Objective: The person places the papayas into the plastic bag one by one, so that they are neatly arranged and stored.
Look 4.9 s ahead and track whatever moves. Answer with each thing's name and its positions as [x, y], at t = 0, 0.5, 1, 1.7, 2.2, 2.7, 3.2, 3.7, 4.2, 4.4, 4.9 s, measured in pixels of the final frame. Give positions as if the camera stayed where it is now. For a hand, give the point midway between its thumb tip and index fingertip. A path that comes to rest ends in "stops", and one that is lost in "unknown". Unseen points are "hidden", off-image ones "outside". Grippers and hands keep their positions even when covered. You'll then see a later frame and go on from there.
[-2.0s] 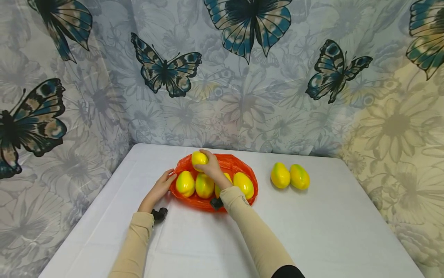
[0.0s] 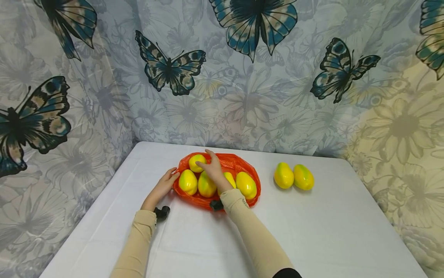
right hand: [206, 155] [215, 152] [225, 151] [246, 151] [260, 153] [280, 155] [303, 160] [314, 169] [313, 170] stops

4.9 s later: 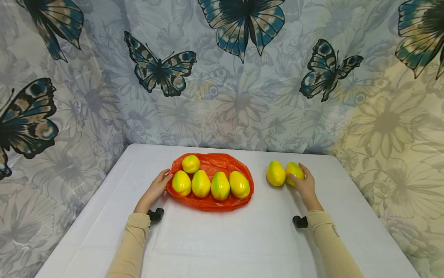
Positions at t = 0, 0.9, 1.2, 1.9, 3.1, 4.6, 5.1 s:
yellow papaya: [295, 175] [299, 170] [296, 166] [278, 156] [233, 154] [210, 163] [211, 164]
right hand: [302, 169] [307, 164] [304, 159] [285, 150] [236, 148] [213, 158] [214, 156]

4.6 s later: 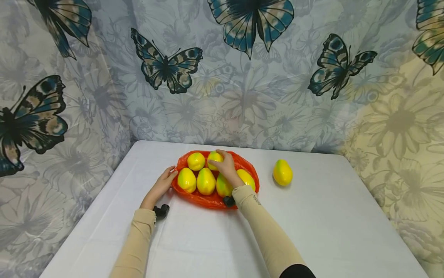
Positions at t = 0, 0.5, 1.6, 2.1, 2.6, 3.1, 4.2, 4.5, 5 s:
yellow papaya: [282, 173] [282, 173] [282, 173] [282, 173] [282, 173] [282, 171] [271, 162] [263, 157] [246, 153]
right hand: [218, 155] [220, 154] [255, 151] [276, 151] [290, 160] [286, 166] [277, 156] [268, 152] [251, 147]

